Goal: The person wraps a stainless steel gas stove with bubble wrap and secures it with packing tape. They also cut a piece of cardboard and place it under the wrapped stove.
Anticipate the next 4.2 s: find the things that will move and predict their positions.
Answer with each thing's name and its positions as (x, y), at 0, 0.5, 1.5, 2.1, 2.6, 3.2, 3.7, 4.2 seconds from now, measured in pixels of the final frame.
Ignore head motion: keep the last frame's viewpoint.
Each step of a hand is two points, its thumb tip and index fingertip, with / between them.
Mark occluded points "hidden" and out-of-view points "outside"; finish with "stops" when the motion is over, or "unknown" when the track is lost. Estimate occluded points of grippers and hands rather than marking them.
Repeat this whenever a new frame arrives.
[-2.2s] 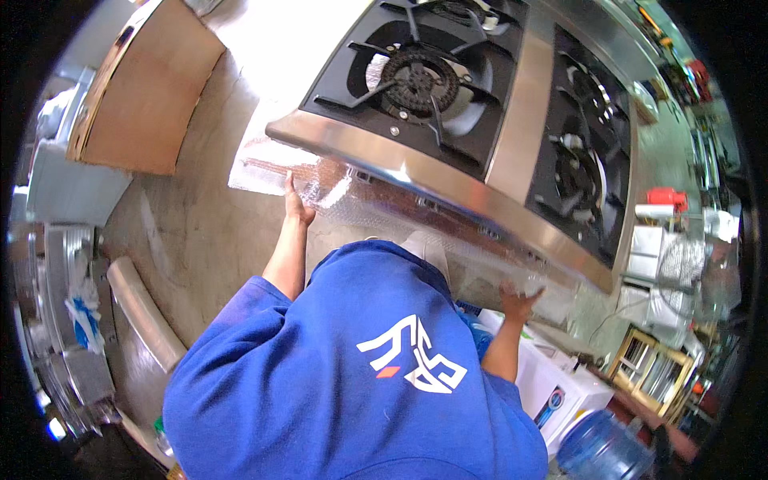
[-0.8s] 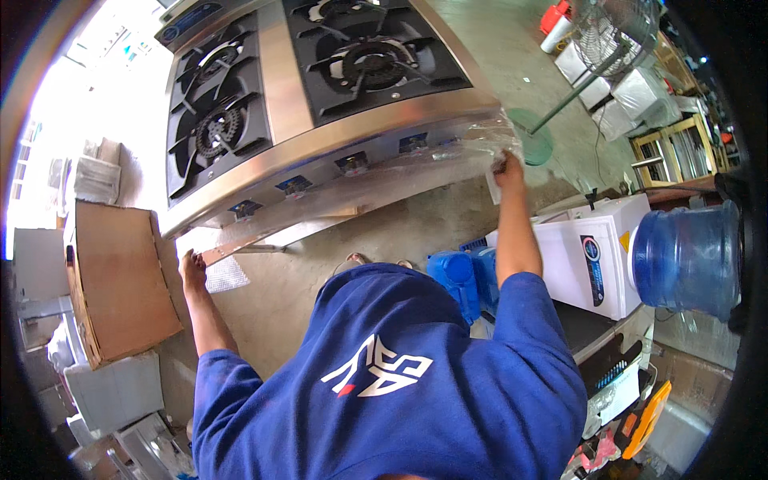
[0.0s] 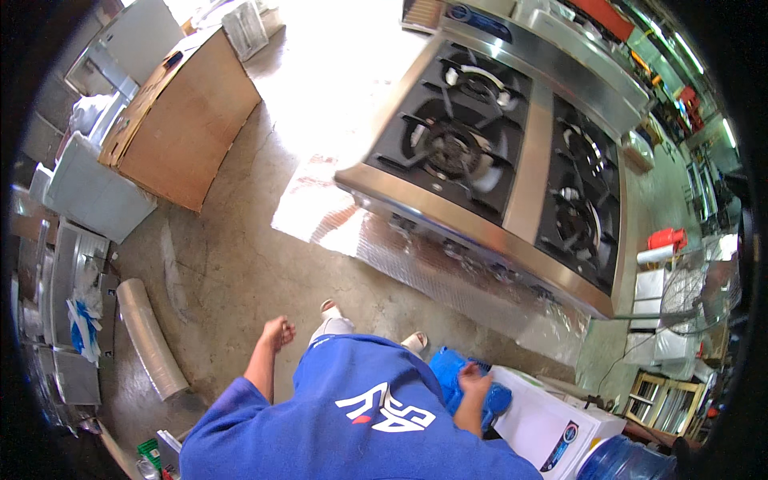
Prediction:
bubble wrap sheet: (384, 250) (384, 250) (366, 165) (344, 145) (323, 117) (328, 115) (365, 74) (473, 102)
left hand: (285, 317)/(287, 323) (235, 260)/(240, 262) (245, 130)/(246, 134) (300, 91)/(303, 103) (336, 86)/(334, 108) (348, 75)/(351, 81) outside outside
right hand: (495, 372)/(478, 363) (337, 255)/(344, 256) (288, 223)/(298, 226) (257, 201)/(267, 222) (200, 162)/(217, 181) (191, 182)/(200, 196) (209, 260)/(211, 284) (387, 356)/(402, 375)

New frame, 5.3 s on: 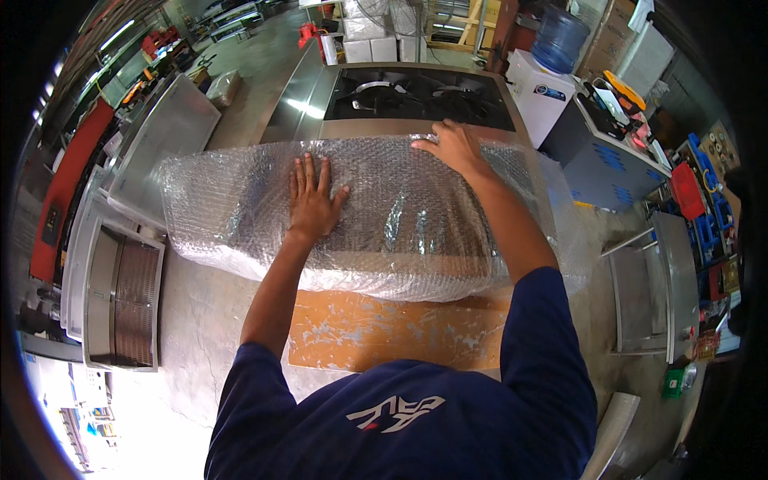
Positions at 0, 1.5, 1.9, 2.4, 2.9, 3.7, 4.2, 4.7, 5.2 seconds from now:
bubble wrap sheet: (360, 216) (454, 219) (440, 232) (433, 229) (432, 230) (445, 227) (441, 226) (431, 209) (460, 219)
left hand: (345, 188)/(322, 157) (530, 226)/(509, 187) (529, 234)/(500, 195) (532, 230)/(500, 193) (533, 232)/(500, 201) (534, 234)/(493, 211) (529, 235)/(491, 213) (519, 228)/(490, 201) (537, 205)/(520, 181)
right hand: (418, 142)/(437, 130) (524, 247)/(518, 242) (485, 260)/(479, 251) (480, 247)/(466, 244) (481, 214)/(462, 215) (478, 160)/(473, 165) (470, 130)/(468, 140) (513, 222)/(509, 224) (520, 246)/(523, 248)

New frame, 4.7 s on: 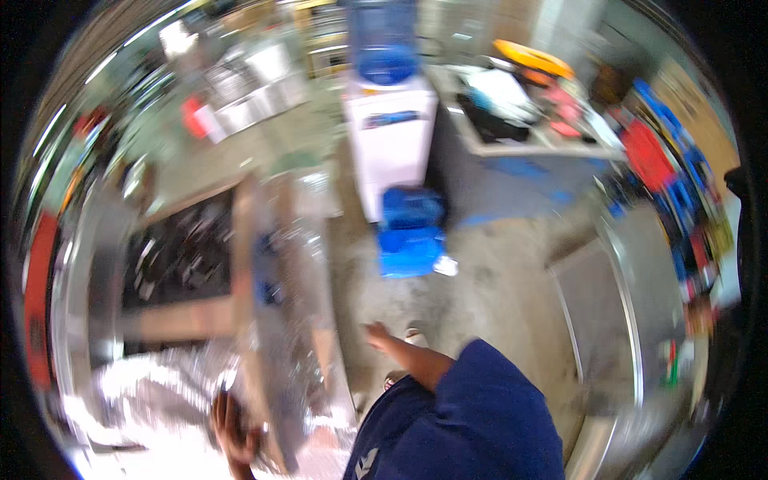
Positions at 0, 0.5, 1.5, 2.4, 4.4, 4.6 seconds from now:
bubble wrap sheet: (198, 402) (210, 471) outside stops
left hand: (256, 428)/(229, 398) (275, 399)/(234, 388) outside outside outside outside
right hand: (361, 327)/(359, 328) (388, 340)/(394, 341) outside unknown

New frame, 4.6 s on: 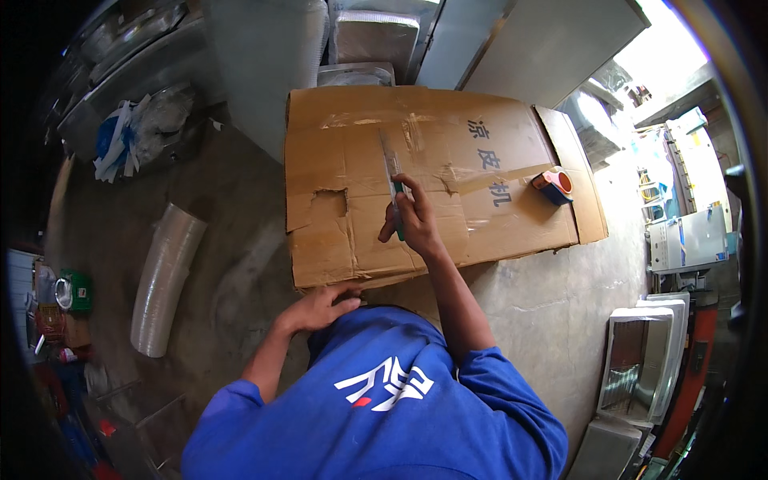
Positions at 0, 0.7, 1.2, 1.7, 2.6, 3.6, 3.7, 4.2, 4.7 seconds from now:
orange and blue tape dispenser: (553, 185) (553, 185) (553, 185) (553, 185) (569, 206) outside outside outside outside
green utility knife: (395, 192) (404, 198) (410, 197) (409, 186) (409, 186) hidden hidden hidden hidden
left hand: (358, 304)/(358, 287) (363, 290)/(362, 275) (364, 286)/(358, 271) (387, 296)/(372, 284) unknown
right hand: (400, 197)/(394, 179) (410, 192)/(405, 193) (414, 191)/(403, 196) (476, 195)/(481, 177) (515, 197)/(511, 184) outside outside outside outside

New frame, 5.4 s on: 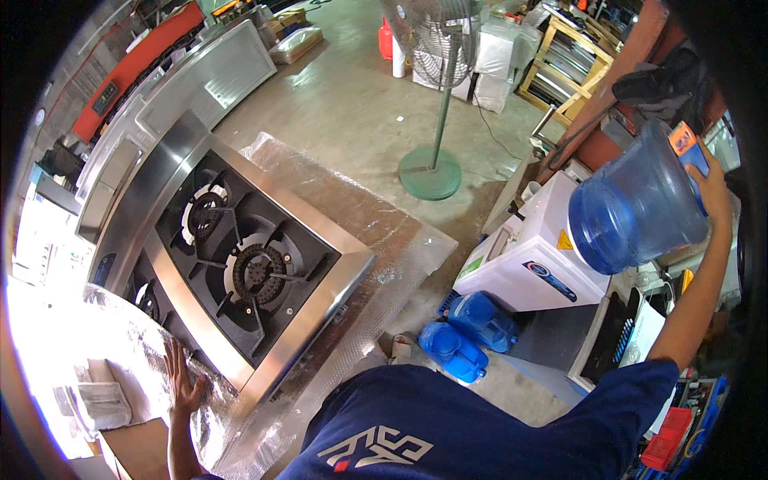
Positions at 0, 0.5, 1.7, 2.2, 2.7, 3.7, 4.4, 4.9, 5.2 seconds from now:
bubble wrap sheet: (162, 378) (160, 368) (375, 234) (336, 229) (345, 228) (249, 288) (248, 309) (243, 329) (242, 338)
left hand: (204, 378)/(178, 343) (205, 381)/(179, 349) (427, 245)/(362, 145) (341, 316)/(331, 265) (330, 323)/(304, 292) (245, 363)/(228, 379) (247, 382)/(259, 395) (261, 380)/(268, 394) (256, 381)/(242, 405)

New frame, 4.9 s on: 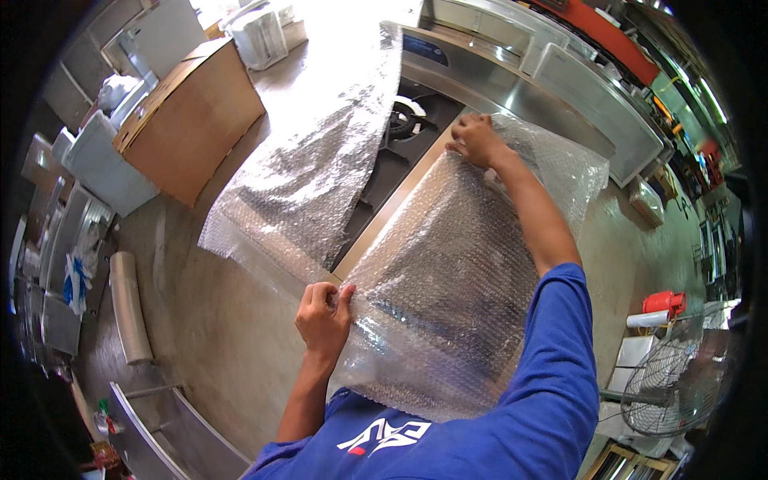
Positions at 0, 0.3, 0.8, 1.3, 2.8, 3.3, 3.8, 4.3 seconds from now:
bubble wrap sheet: (402, 252) (391, 251) (382, 247) (403, 239) (405, 224) (432, 249) (407, 242) (423, 235)
left hand: (350, 287)/(335, 295) (349, 284)/(317, 268) (356, 289)/(325, 271) (386, 243)/(363, 196) (431, 216)/(369, 170) (414, 214)/(370, 178) (413, 212)/(377, 178) (415, 209)/(388, 176)
right hand: (444, 140)/(453, 135) (369, 105)/(392, 127) (400, 130)/(407, 137) (394, 136)/(406, 142) (403, 124)/(417, 130) (401, 160)/(404, 138) (409, 182)/(408, 154) (407, 162)/(421, 147)

